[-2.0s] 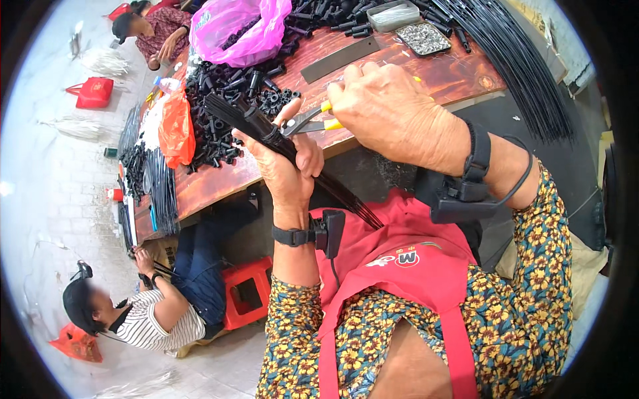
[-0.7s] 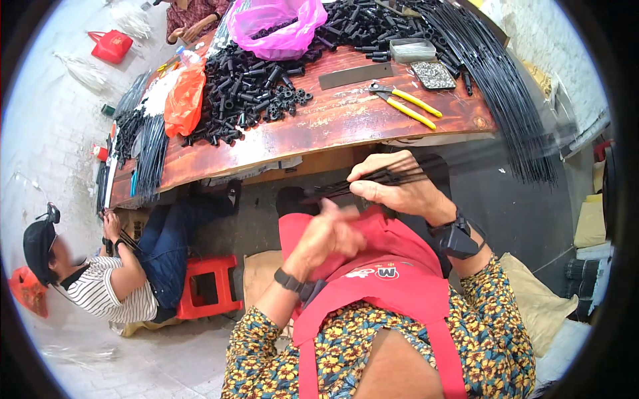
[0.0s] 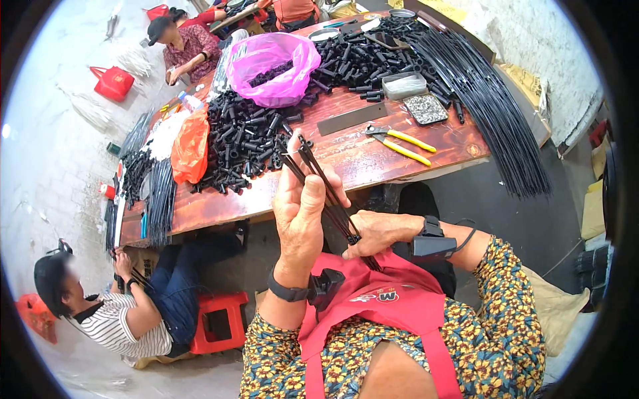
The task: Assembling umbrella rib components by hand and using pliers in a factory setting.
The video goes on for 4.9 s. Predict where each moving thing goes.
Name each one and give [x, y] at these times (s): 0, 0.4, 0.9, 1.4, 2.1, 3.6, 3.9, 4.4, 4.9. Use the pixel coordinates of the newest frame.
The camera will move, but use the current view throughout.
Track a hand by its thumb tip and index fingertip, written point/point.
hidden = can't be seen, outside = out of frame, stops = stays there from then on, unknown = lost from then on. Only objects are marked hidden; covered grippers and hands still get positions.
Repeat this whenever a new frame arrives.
bundle of black umbrella ribs: [334, 209] [343, 198] [342, 188] [343, 193] [353, 193] [358, 163] [356, 168] [368, 180] [356, 202]
round black plastic notch cap: hidden hidden hidden hidden hidden [289, 176] [289, 178] [292, 179] [290, 121]
left hand: [314, 176]/[297, 136] [318, 159]/[320, 132] [277, 125]/[309, 141] [287, 119]/[298, 126] [302, 122]/[318, 121] [286, 183]/[284, 175] [281, 181]/[277, 176] [297, 180]/[288, 177] [276, 118]/[289, 105]
right hand: [350, 257]/[367, 243] [326, 144]/[322, 142] [309, 140]/[313, 142] [311, 142]/[323, 142] [318, 135]/[319, 147] [350, 105]/[341, 110] [349, 108]/[340, 113] [349, 120]/[346, 128] [325, 147]/[323, 155]

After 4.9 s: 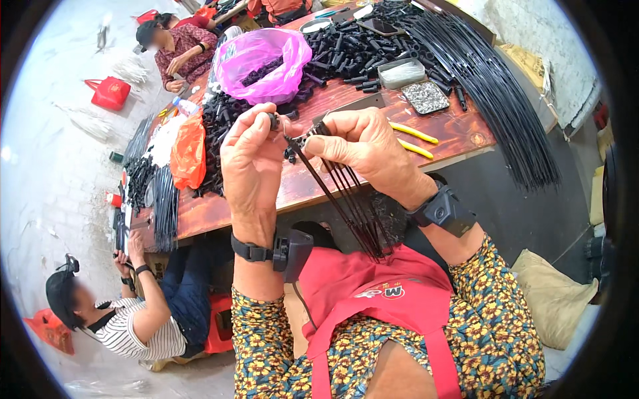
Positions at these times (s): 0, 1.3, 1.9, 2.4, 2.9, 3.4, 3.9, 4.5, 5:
bundle of black umbrella ribs: [344, 197] [333, 191] [334, 192] [332, 190] [339, 195] [344, 206] [341, 198] stops
round black plastic notch cap: [274, 122] [277, 123] [281, 123] [281, 122] [285, 137] [289, 157] [290, 134] [310, 116] [315, 123]
left hand: [260, 120]/[271, 106] [259, 118]/[265, 112] [271, 128]/[274, 119] [274, 131]/[274, 115] [268, 141]/[281, 123] [273, 166]/[296, 143] [282, 140]/[290, 123] [298, 134]/[303, 129] [307, 139]/[307, 137]
right hand: [308, 145]/[308, 153] [284, 146]/[300, 151] [284, 146]/[293, 149] [292, 134]/[295, 144] [293, 145]/[313, 158] [299, 170]/[319, 171] [292, 160]/[316, 155] [311, 133]/[332, 144] [317, 141]/[333, 151]

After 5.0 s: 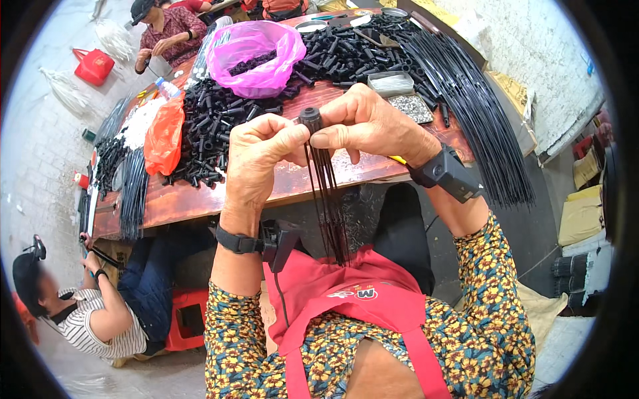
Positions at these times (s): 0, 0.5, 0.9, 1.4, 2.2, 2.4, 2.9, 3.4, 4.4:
bundle of black umbrella ribs: [326, 193] [318, 185] [323, 203] [317, 217] [321, 213] [310, 221] [290, 228] [295, 230] [302, 244]
yellow-handled pliers: [395, 158] [395, 158] [395, 158] [395, 158] [395, 158] [388, 152] [375, 143] [305, 197] [317, 195]
round black plastic notch cap: [310, 118] [290, 109] [286, 153] [286, 179] [284, 174] [274, 188] [252, 201] [264, 200] [274, 220]
left hand: [300, 132]/[299, 131] [299, 121]/[305, 103] [313, 168]/[305, 142] [268, 187]/[300, 192] [264, 177]/[299, 181] [251, 191]/[289, 203] [227, 201]/[267, 207] [239, 194]/[283, 181] [304, 219]/[297, 196]
right hand: [313, 135]/[324, 148] [305, 166]/[294, 168] [313, 222]/[309, 215] [324, 204]/[311, 165] [316, 167]/[312, 188] [335, 161]/[329, 157] [376, 140]/[372, 148] [324, 205]/[304, 174] [338, 203]/[319, 177]

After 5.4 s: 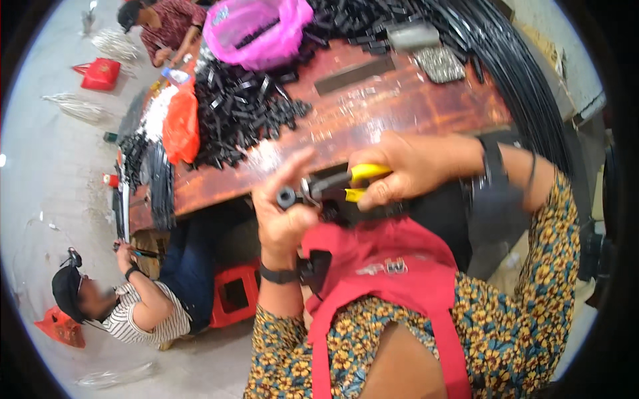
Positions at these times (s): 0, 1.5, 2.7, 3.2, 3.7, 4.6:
bundle of black umbrella ribs: [326, 213] [317, 207] [343, 219] [350, 218] [352, 216] [352, 213]
yellow-handled pliers: [349, 183] [360, 160] [421, 63] [427, 64] stops
round black plastic notch cap: [287, 198] [280, 177] [334, 172] [332, 174] [331, 173] [326, 167]
left hand: [311, 212]/[314, 163] [240, 169]/[304, 152] [324, 180]/[351, 171] [326, 182]/[349, 173] [325, 179]/[348, 172] [315, 175]/[340, 169]
right hand: [373, 215]/[368, 190] [370, 170]/[374, 153] [438, 69]/[439, 64] stops

